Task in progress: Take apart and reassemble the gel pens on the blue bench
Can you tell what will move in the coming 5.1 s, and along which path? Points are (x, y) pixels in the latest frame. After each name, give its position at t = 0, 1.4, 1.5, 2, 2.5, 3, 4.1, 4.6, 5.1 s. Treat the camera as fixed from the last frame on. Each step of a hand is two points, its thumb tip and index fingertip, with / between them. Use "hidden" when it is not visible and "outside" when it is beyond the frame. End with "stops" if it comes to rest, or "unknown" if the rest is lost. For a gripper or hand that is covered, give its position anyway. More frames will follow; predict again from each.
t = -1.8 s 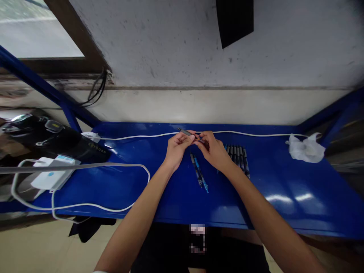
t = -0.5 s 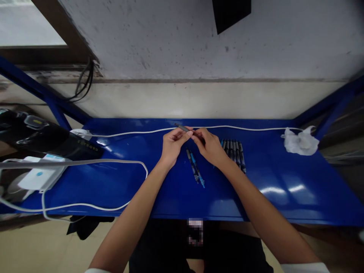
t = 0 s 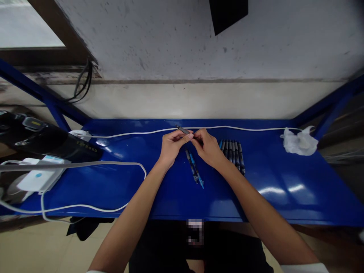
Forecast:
left hand: (194, 135)/(192, 133) (190, 133)/(190, 128) (190, 133)/(190, 127) (190, 133)/(190, 128) (189, 132)/(189, 128) (188, 132)/(188, 127) (190, 132)/(188, 134) (189, 131)/(189, 132) (189, 131)/(191, 130)
right hand: (192, 139)/(195, 140) (192, 137)/(194, 137) (193, 136)/(193, 138) (192, 137)/(192, 136) (192, 137)/(193, 136) (192, 137)/(193, 135) (191, 136)/(191, 139) (192, 137)/(188, 136) (192, 133)/(192, 140)

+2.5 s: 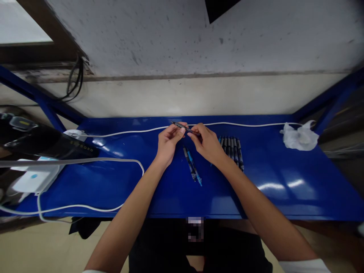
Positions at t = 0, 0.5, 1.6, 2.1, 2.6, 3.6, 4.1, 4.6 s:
black gel pen: (186, 129) (185, 128) (183, 127) (185, 128) (186, 127) (205, 113) (212, 120) (206, 123)
left hand: (186, 129)/(186, 125) (185, 129)/(185, 124) (187, 129)/(185, 131) (185, 128)/(186, 129) (185, 128)/(187, 127) (155, 116)/(171, 122) (159, 116)/(174, 123) (164, 117)/(177, 124)
right hand: (188, 134)/(190, 133) (189, 134)/(190, 132) (187, 133)/(188, 137) (188, 134)/(185, 133) (188, 130)/(188, 137) (231, 104)/(208, 118) (214, 112)/(208, 122) (212, 110)/(205, 123)

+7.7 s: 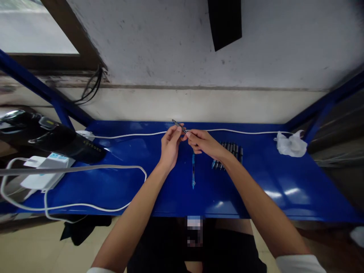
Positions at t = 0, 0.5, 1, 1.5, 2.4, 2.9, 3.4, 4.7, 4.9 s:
left hand: (182, 128)/(183, 128) (185, 129)/(186, 127) (186, 129)/(185, 131) (185, 130)/(181, 130) (187, 130)/(179, 139) (189, 132)/(187, 127) (188, 132)/(188, 129) (185, 128)/(184, 128) (173, 123)/(173, 127)
right hand: (185, 133)/(187, 141) (191, 135)/(193, 145) (190, 138)/(190, 144) (189, 140)/(190, 146) (191, 139)/(189, 140) (192, 138)/(190, 139) (190, 139)/(189, 137) (192, 137)/(190, 137) (193, 137)/(191, 138)

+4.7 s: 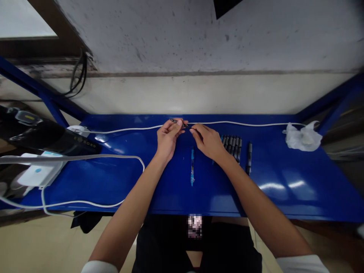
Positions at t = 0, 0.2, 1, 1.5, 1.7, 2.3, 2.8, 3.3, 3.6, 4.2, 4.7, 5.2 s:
black gel pen: (182, 124) (175, 121) (175, 121) (174, 122) (172, 122) (179, 125) (169, 121) (175, 123) (175, 123) (184, 128) stops
left hand: (182, 122)/(182, 121) (169, 116)/(170, 120) (171, 116)/(173, 116) (170, 116)/(172, 117) (179, 120)/(177, 118) (186, 125)/(182, 123) (168, 118)/(166, 121) (176, 120)/(174, 122) (178, 121)/(174, 120) (193, 130)/(189, 127) (191, 130)/(189, 127) (190, 129)/(187, 125)
right hand: (191, 131)/(189, 131) (192, 130)/(190, 131) (192, 131)/(190, 131) (191, 131)/(189, 131) (191, 131)/(189, 132) (191, 132)/(188, 131) (196, 126)/(197, 124) (191, 130)/(191, 130) (190, 132)/(190, 132) (190, 133)/(195, 134) (190, 133)/(193, 133) (190, 132)/(190, 131)

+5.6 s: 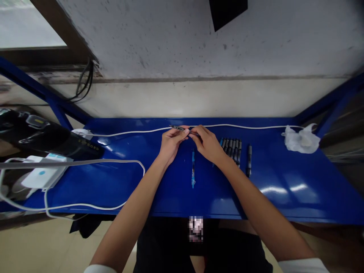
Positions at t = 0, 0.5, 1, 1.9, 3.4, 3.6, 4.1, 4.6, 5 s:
black gel pen: (184, 130) (184, 128) (184, 128) (182, 127) (183, 127) (194, 128) (227, 131) (228, 132) (220, 129)
left hand: (189, 131)/(187, 128) (187, 128)/(187, 128) (184, 125)/(184, 129) (179, 124)/(180, 129) (181, 124)/(184, 125) (176, 121)/(185, 120) (163, 117)/(176, 123) stops
right hand: (191, 135)/(189, 135) (193, 132)/(191, 137) (189, 133)/(193, 131) (190, 132)/(194, 136) (192, 129)/(193, 136) (205, 121)/(209, 126) (243, 110)/(237, 130) (246, 113)/(242, 129) (225, 110)/(224, 114)

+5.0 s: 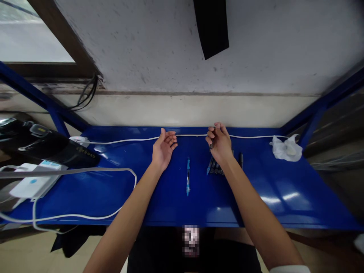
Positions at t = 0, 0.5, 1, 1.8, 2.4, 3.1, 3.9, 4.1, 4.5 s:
black gel pen: (213, 138) (213, 130) (196, 137) (237, 164) hidden hidden hidden hidden hidden
blue gel pen: (188, 177) (188, 177) (188, 177) (188, 177) (188, 177) (187, 155) (187, 152) (191, 147) (200, 136)
left hand: (162, 127)/(173, 133) (162, 127)/(173, 133) (165, 128)/(176, 134) (193, 160)/(185, 166) (193, 157)/(185, 162) (179, 137)/(185, 142) (174, 136)/(179, 141) (179, 139)/(182, 143) (170, 134)/(174, 135)
right hand: (217, 122)/(217, 125) (199, 128)/(197, 135) (185, 142)/(185, 152) (239, 169)/(246, 177) (234, 164)/(235, 158) (227, 166)/(229, 157) (223, 162)/(220, 156) (187, 151)/(188, 152) (202, 135)/(196, 141)

